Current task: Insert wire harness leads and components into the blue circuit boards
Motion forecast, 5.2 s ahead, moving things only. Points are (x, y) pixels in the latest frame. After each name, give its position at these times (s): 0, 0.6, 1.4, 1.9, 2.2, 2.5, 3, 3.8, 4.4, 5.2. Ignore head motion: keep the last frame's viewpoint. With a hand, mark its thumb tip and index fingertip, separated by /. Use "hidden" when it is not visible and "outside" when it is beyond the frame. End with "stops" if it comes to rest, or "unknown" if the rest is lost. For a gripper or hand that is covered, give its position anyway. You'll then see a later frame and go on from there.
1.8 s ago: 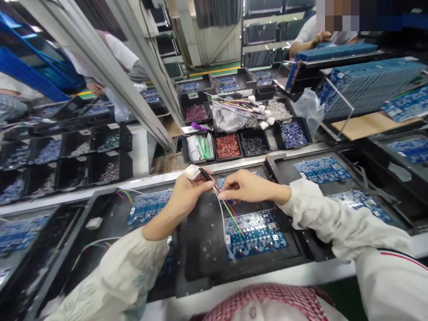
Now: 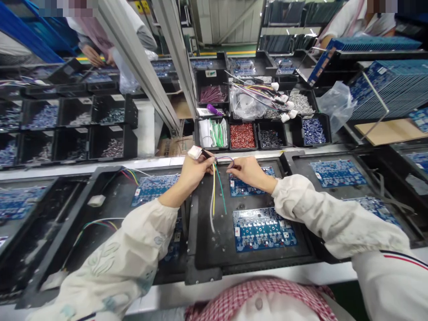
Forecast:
right hand: (227, 170)/(227, 170) (228, 170)/(229, 171) (225, 189)/(231, 192) (229, 171)/(230, 173) (229, 172)/(230, 173) (227, 180)/(229, 183) (228, 174)/(228, 174) (241, 171)/(243, 176) (243, 167)/(242, 168) (227, 170)/(228, 171)

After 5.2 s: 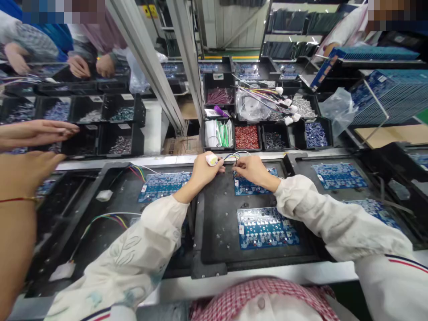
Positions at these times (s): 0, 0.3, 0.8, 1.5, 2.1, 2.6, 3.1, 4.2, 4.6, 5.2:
multicolored wire harness with white plug: (225, 158) (226, 158) (226, 159) (221, 161) hidden hidden (210, 160) stops
multicolored wire harness with white plug: hidden hidden hidden hidden (279, 95) (264, 141) (239, 219) (204, 202) stops
left hand: (225, 160)/(221, 160) (224, 162)/(222, 162) (225, 162)/(221, 163) (218, 177)/(217, 178) (289, 110)/(286, 112) unknown
right hand: (231, 169)/(232, 171) (234, 168)/(235, 169) (234, 168)/(234, 169) (226, 160)/(226, 154) (310, 234)/(325, 236) (307, 236)/(316, 235) (239, 233)/(251, 233) (227, 216)/(229, 217) (227, 218)/(230, 220) (225, 215)/(227, 217)

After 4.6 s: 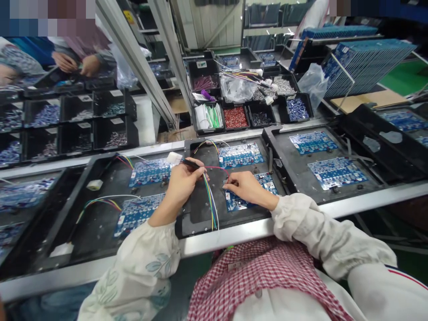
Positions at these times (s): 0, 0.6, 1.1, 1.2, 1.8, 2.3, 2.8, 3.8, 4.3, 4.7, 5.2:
right hand: (225, 186)/(228, 188) (223, 183)/(224, 185) (222, 185)/(225, 187) (222, 185)/(225, 186) (226, 186)/(230, 183) (225, 186)/(231, 188) (225, 177)/(232, 178) (224, 183)/(224, 184) (225, 194)/(226, 190) (223, 184)/(224, 186) (223, 184)/(224, 186)

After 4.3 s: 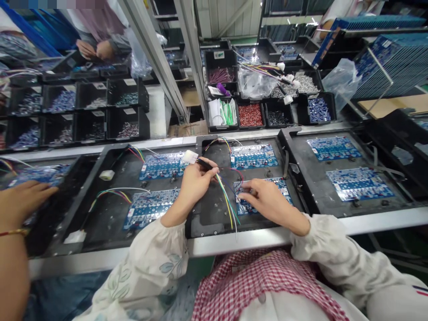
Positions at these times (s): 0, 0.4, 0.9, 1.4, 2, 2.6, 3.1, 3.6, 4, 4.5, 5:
left hand: (218, 169)/(215, 167) (219, 168)/(215, 167) (219, 169)/(214, 168) (218, 167)/(214, 166) (219, 168)/(214, 167) (220, 168)/(214, 167) (223, 173)/(218, 171) (222, 172)/(218, 171) (223, 172)/(221, 173) (223, 174)/(221, 175) (220, 179)/(221, 181)
right hand: (235, 196)/(237, 192) (233, 185)/(235, 186) (233, 185)/(234, 187) (244, 209)/(248, 213) (251, 177)/(250, 177) (236, 198)/(239, 202) (233, 185)/(234, 186) (236, 192)/(237, 191) (233, 185)/(234, 187) (233, 187)/(234, 188) (235, 185)/(237, 183)

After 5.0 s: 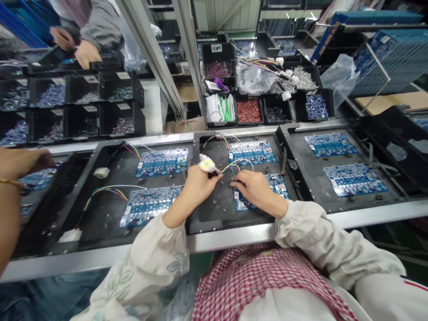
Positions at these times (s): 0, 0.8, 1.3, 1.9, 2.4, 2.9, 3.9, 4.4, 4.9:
multicolored wire harness with white plug: (224, 169) (203, 175) stops
black tray with two blue circuit boards: (336, 161) (336, 161) (329, 163) (322, 168) (324, 167) (327, 163) stops
left hand: (219, 177)/(221, 179) (229, 194)/(233, 176) (233, 64)/(230, 57) (225, 49)/(221, 56) (235, 93)/(229, 96) (220, 136)/(224, 140) (223, 145)/(226, 145) (223, 148)/(222, 139) (210, 173)/(215, 167)
right hand: (235, 183)/(236, 181) (280, 175)/(279, 165) (298, 192)/(312, 197) (289, 193)/(299, 200) (292, 170)/(290, 175) (234, 138)/(236, 144) (228, 147)/(229, 149) (229, 148)/(228, 149) (229, 151)/(230, 150)

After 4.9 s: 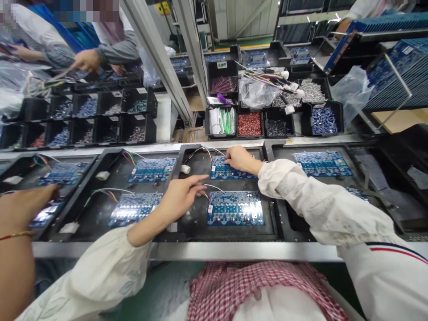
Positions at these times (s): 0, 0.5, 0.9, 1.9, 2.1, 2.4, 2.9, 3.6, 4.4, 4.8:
black tray with two blue circuit boards: (225, 191) (225, 191) (225, 191) (225, 191) (225, 191) (225, 191) (227, 194) (196, 183) (191, 173) (191, 173)
black tray with two blue circuit boards: (328, 182) (328, 182) (328, 182) (328, 182) (328, 182) (328, 182) (328, 187) (275, 190) (263, 188) (270, 185)
left hand: (200, 185)/(208, 179) (220, 196)/(224, 195) (220, 195)/(224, 195) (219, 197)/(223, 196) (219, 196)/(223, 195) (219, 196)/(222, 196) (243, 222)/(254, 214) (251, 203)/(242, 207) (327, 125)/(322, 123) unknown
right hand: (226, 162)/(228, 162) (227, 199)/(227, 199) (227, 197)/(228, 198) (227, 198)/(229, 199) (228, 199)/(228, 199) (229, 200)/(230, 200) (269, 209)/(270, 201) (331, 182)/(327, 175) (302, 181)/(306, 170) (310, 174)/(313, 163)

